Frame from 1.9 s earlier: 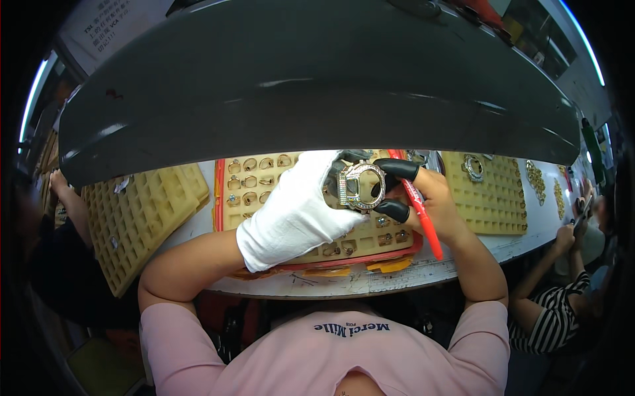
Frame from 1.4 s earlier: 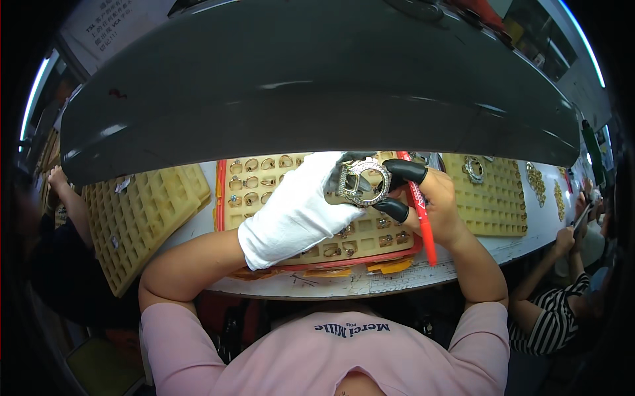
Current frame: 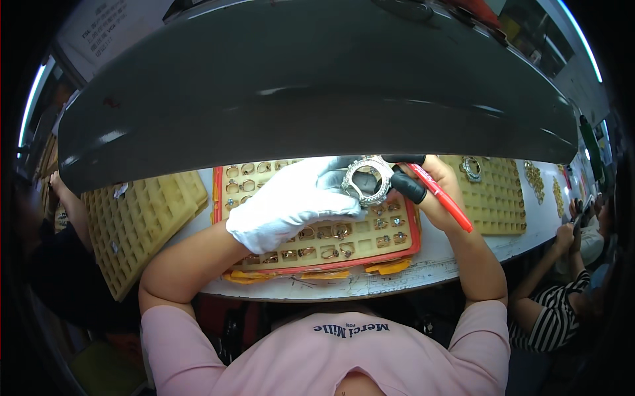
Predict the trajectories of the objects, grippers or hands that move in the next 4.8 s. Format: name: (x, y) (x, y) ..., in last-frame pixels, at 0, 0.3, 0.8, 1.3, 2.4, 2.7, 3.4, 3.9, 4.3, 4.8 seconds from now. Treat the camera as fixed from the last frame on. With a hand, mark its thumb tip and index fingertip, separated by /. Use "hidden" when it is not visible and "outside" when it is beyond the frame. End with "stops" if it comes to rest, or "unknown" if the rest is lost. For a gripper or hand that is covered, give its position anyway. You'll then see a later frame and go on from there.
red marker pen: (440, 196) (438, 196) (435, 195) (434, 195) (440, 196) (439, 205) (420, 215) (409, 214) (409, 213) (413, 208)
jeweled metal watch case: (368, 180) (370, 190) (372, 191) (371, 191) (366, 181) (364, 186) (360, 186) (354, 190) (356, 190) (365, 187)
left hand: (366, 213)/(367, 168) (358, 224)/(360, 176) (363, 229)/(365, 184) (360, 225)/(364, 184) (364, 194)/(369, 177) (362, 195)/(365, 183) (358, 212)/(353, 186) (361, 213)/(359, 188) (361, 219)/(357, 188) (360, 220)/(357, 195)
right hand: (393, 181)/(386, 158) (391, 180)/(386, 153) (390, 177)/(384, 156) (391, 175)/(382, 154) (397, 175)/(389, 150) (390, 195)/(388, 157) (378, 202)/(377, 168) (378, 203)/(375, 170) (389, 203)/(376, 172) (380, 193)/(375, 165)

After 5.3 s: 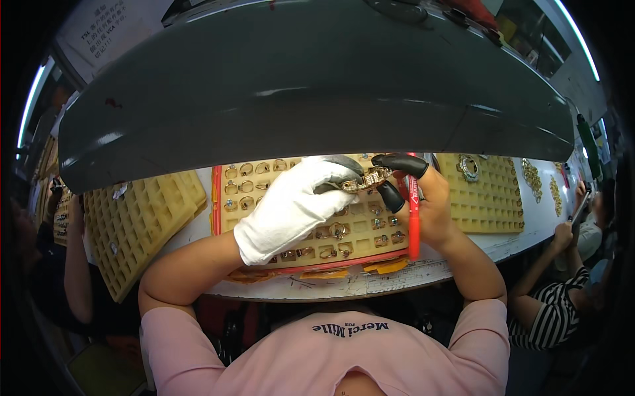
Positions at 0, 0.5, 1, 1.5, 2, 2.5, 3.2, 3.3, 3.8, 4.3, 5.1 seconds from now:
red marker pen: (414, 210) (428, 199) (426, 199) (417, 213) (414, 224) (411, 219) (418, 216) (422, 215) (418, 214) (402, 224) (418, 216)
jeweled metal watch case: (366, 180) (369, 176) (361, 188) (356, 180) (361, 195) (361, 186) (363, 183) (365, 181) (362, 183) (356, 186) (370, 187)
left hand: (346, 204)/(352, 180) (360, 214)/(358, 155) (345, 200)/(351, 167) (345, 184)/(347, 165) (362, 199)/(363, 189) (352, 183)/(360, 186) (360, 199)/(363, 189) (361, 195)/(363, 184) (352, 196)/(357, 182) (368, 208)/(361, 170) (360, 190)/(377, 175)
right hand: (387, 193)/(385, 164) (386, 179)/(386, 153) (380, 190)/(370, 170) (372, 205)/(367, 172) (375, 215)/(375, 188) (368, 214)/(370, 172) (370, 201)/(369, 178) (371, 200)/(369, 177) (368, 207)/(367, 179) (381, 208)/(376, 184) (380, 198)/(376, 175)

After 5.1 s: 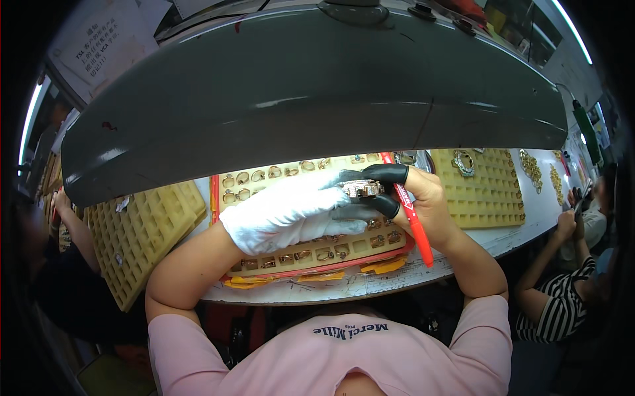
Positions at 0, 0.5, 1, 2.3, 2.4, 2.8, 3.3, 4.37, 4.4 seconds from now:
red marker pen: (412, 215) (427, 197) (428, 191) (461, 175) (498, 174) (501, 189) (471, 175) (386, 204) (383, 204)
jeweled metal watch case: (361, 189) (353, 185) (352, 182) (427, 158) (471, 157) (491, 185) hidden (491, 186) (491, 186)
jeweled metal watch case: (463, 163) (463, 163) (463, 163) (463, 163) (463, 163) (463, 163) (464, 163) (361, 170) (358, 171)
left hand: (347, 192)/(368, 176) (352, 218)/(344, 158) (353, 209)/(341, 160) (343, 202)/(332, 167) (347, 199)/(336, 167) (343, 191)/(333, 165) (342, 193)/(339, 169) (353, 196)/(356, 162) (354, 194)/(359, 164)
right hand: (373, 199)/(367, 176) (383, 181)/(370, 158) (386, 172)/(372, 157) (437, 168)/(433, 130) (479, 164)/(476, 136) (500, 180)/(499, 168) (470, 182)/(475, 164) (387, 195)/(370, 162) (386, 195)/(367, 164)

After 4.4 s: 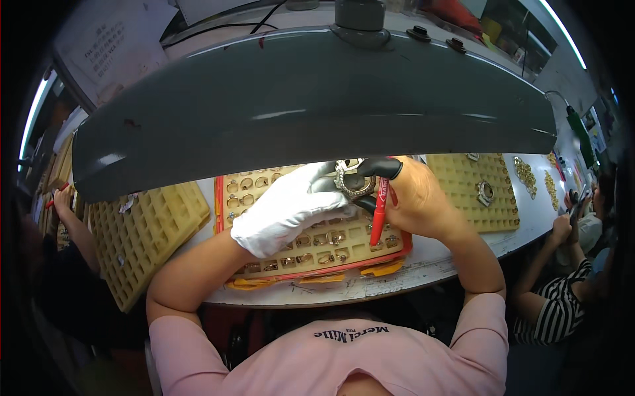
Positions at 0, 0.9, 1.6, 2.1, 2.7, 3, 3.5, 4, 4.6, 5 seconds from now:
red marker pen: (379, 210) (409, 203) (419, 195) (419, 191) (420, 189) (412, 188) (399, 195) (455, 151) (459, 147) (405, 179)
jeweled metal watch case: (355, 178) (353, 183) (354, 183) (353, 180) (352, 179) (351, 181) (370, 186) (454, 151) (449, 161) (449, 161)
jeweled metal watch case: (473, 156) (473, 156) (473, 156) (473, 156) (473, 156) (473, 156) (473, 156) (452, 156) (421, 155) (396, 156)
left hand: (351, 199)/(356, 171) (343, 200)/(346, 178) (347, 194)/(352, 170) (341, 186)/(351, 167) (336, 183)/(347, 169) (338, 181)/(350, 168) (344, 202)/(345, 175) (339, 192)/(332, 171) (338, 190)/(335, 170) (344, 198)/(342, 175)
right hand: (381, 201)/(364, 171) (377, 190)/(380, 160) (380, 182)/(380, 154) (384, 184)/(379, 158) (382, 179)/(379, 159) (383, 188)/(376, 160) (372, 181)/(377, 161) (458, 147)/(461, 135) (463, 152)/(475, 135) (392, 164)/(403, 144)

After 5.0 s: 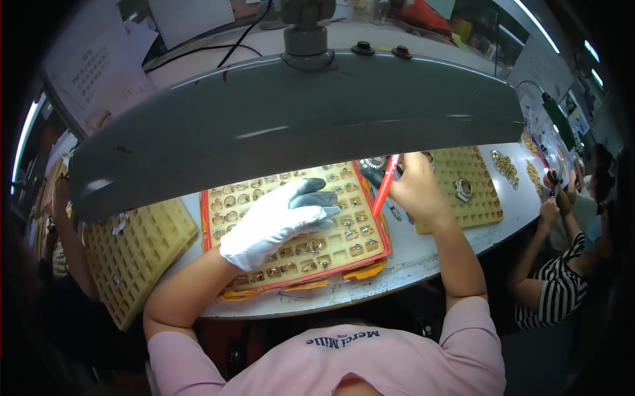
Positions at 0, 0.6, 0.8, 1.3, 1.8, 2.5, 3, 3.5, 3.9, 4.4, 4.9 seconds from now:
red marker pen: (385, 184) (383, 215) (383, 215) (386, 207) (397, 197) (400, 196) (399, 195) (393, 219) (391, 208) (390, 204) (417, 168)
jeweled metal watch case: (374, 162) (334, 193) (336, 194) (334, 195) (334, 192) (332, 188) (332, 191) (331, 200) (335, 194) (335, 193) (398, 157)
left hand: (325, 206)/(324, 185) (330, 205)/(333, 187) (330, 209)/(329, 185) (330, 213)/(324, 178) (329, 199)/(328, 177) (326, 195)/(332, 179) (321, 195)/(331, 182) (329, 206)/(334, 188) (323, 205)/(323, 185) (323, 206)/(320, 181) (319, 198)/(314, 174)
right hand: (371, 171)/(381, 151) (354, 204)/(358, 176) (355, 202)/(361, 175) (353, 198)/(359, 175) (360, 188)/(361, 171) (362, 184)/(361, 168) (360, 184)/(361, 169) (356, 206)/(362, 181) (357, 201)/(361, 171) (353, 194)/(355, 172) (402, 147)/(401, 129)

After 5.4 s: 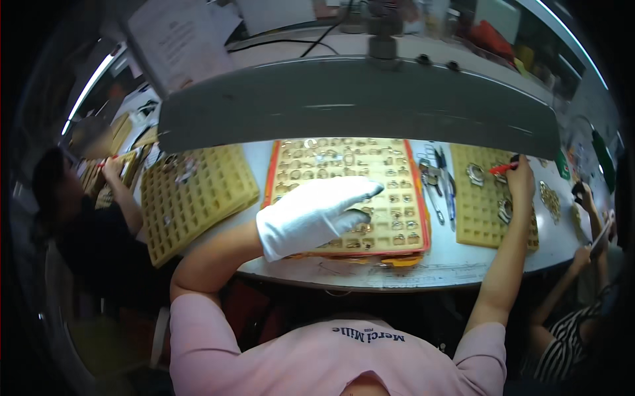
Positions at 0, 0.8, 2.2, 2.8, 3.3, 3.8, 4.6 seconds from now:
red marker pen: (503, 168) (495, 155) (430, 200) (442, 210) (440, 217) (420, 220) (429, 217)
jeweled metal watch case: hidden (175, 155) (381, 172) (389, 192) (387, 194) (386, 192) (387, 188)
left hand: (361, 220)/(374, 187) (184, 164)/(176, 150) (390, 186)/(393, 169) (383, 213)/(387, 189) (384, 181)/(390, 193) (385, 203)/(389, 190) (387, 204)/(381, 200)
right hand: (511, 169)/(517, 156) (501, 155)/(503, 138) (414, 193)/(405, 168) (409, 195)/(409, 173) (418, 216)/(415, 173) (402, 207)/(404, 175) (403, 214)/(404, 175)

